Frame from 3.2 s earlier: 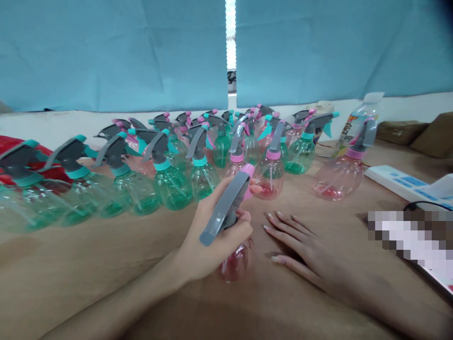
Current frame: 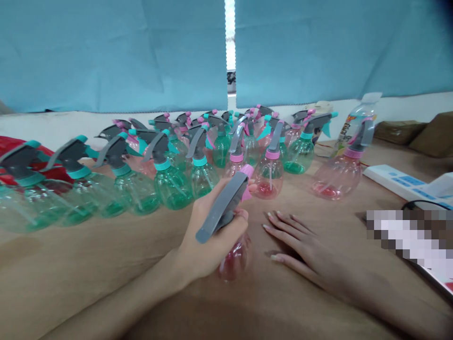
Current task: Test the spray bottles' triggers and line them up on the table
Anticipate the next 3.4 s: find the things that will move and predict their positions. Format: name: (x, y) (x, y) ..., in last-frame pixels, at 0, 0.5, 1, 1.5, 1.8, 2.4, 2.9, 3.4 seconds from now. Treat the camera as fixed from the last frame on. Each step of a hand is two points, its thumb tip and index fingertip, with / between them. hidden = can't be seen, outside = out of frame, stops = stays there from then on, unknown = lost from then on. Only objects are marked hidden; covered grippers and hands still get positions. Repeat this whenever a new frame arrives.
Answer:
pink spray bottle with grey trigger head: (231, 237) (231, 237) (231, 237) (231, 239) (231, 241) (248, 238) (292, 227) (322, 188)
left hand: (243, 215)/(246, 203) (244, 213)/(248, 199) (244, 213)/(249, 203) (240, 214)/(249, 209) (241, 216)/(250, 212) (269, 199)/(259, 181) (333, 197)/(315, 177) (337, 190)/(318, 157)
right hand: (276, 258)/(264, 225) (276, 258)/(264, 226) (276, 257)/(265, 227) (275, 257)/(264, 227) (276, 258)/(264, 227) (253, 300)/(249, 225) (279, 268)/(280, 209) (310, 214)/(309, 178)

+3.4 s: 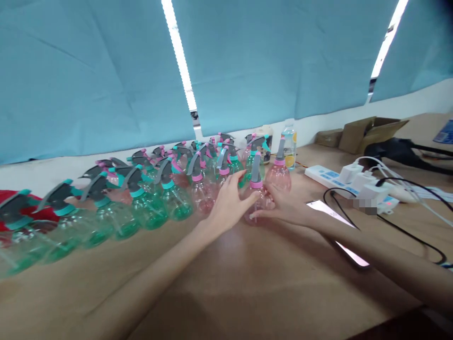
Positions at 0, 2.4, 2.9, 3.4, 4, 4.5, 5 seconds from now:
pink spray bottle with grey trigger head: (258, 194) (251, 179) stops
pink spray bottle with grey trigger head: (279, 170) (275, 201) (201, 240) (180, 248) (175, 246) stops
left hand: (258, 194)/(248, 173) (250, 218)/(244, 202) (209, 216)/(205, 196) (186, 223)/(192, 211) (184, 226)/(193, 215) (184, 225)/(189, 222) (184, 221)/(188, 223)
right hand: (253, 215)/(254, 187) (266, 219)/(268, 188) (186, 285)/(200, 225) (215, 254)/(215, 227) (226, 261)/(221, 229) (227, 259)/(221, 228) (226, 256)/(220, 228)

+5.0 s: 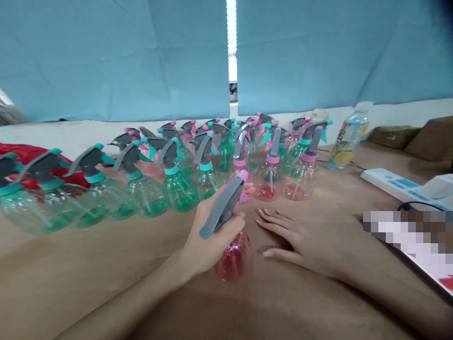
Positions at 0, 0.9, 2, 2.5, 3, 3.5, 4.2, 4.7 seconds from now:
left hand: (240, 212)/(243, 214) (244, 213)/(241, 209) (240, 220)/(252, 196) unknown

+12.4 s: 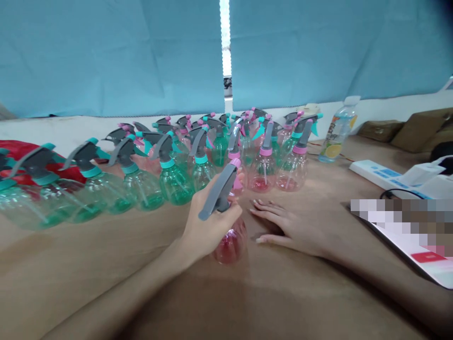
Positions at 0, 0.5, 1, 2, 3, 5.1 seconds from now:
pink spray bottle with grey trigger head: (227, 223) (251, 222) (317, 210) (321, 158) (327, 164) (327, 164)
green spray bottle with grey trigger head: (16, 199) (16, 199) (16, 199) (16, 199) (16, 199) (88, 274)
left hand: (232, 205)/(240, 188) (263, 198)/(264, 177) (348, 185)/(327, 160) (312, 198)/(320, 195) (179, 240)/(189, 236) (119, 271)/(99, 253)
right hand: (260, 243)/(251, 211) (266, 262)/(256, 208) unknown

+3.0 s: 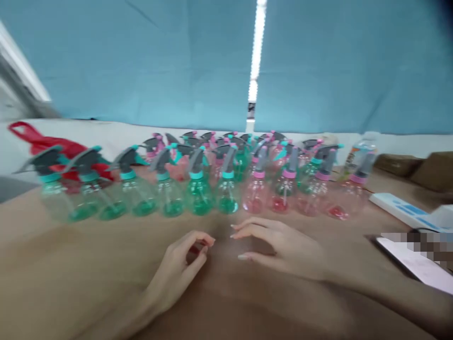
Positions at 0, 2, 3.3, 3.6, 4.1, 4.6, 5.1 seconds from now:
green spray bottle with grey trigger head: (58, 190) (116, 280) (248, 236) (253, 232) (257, 226) (258, 226) (254, 229)
left hand: (203, 250)/(213, 247) (154, 273)/(131, 251) (255, 216)/(261, 200) (267, 209)/(263, 197) (262, 206)/(259, 213) (258, 210)/(256, 210) (263, 209)/(266, 195)
right hand: (245, 259)/(232, 241) (127, 324)/(142, 238) (275, 280)/(264, 235) (278, 275)/(267, 237) (281, 273)/(268, 235) (281, 269)/(268, 235) (280, 267)/(267, 235)

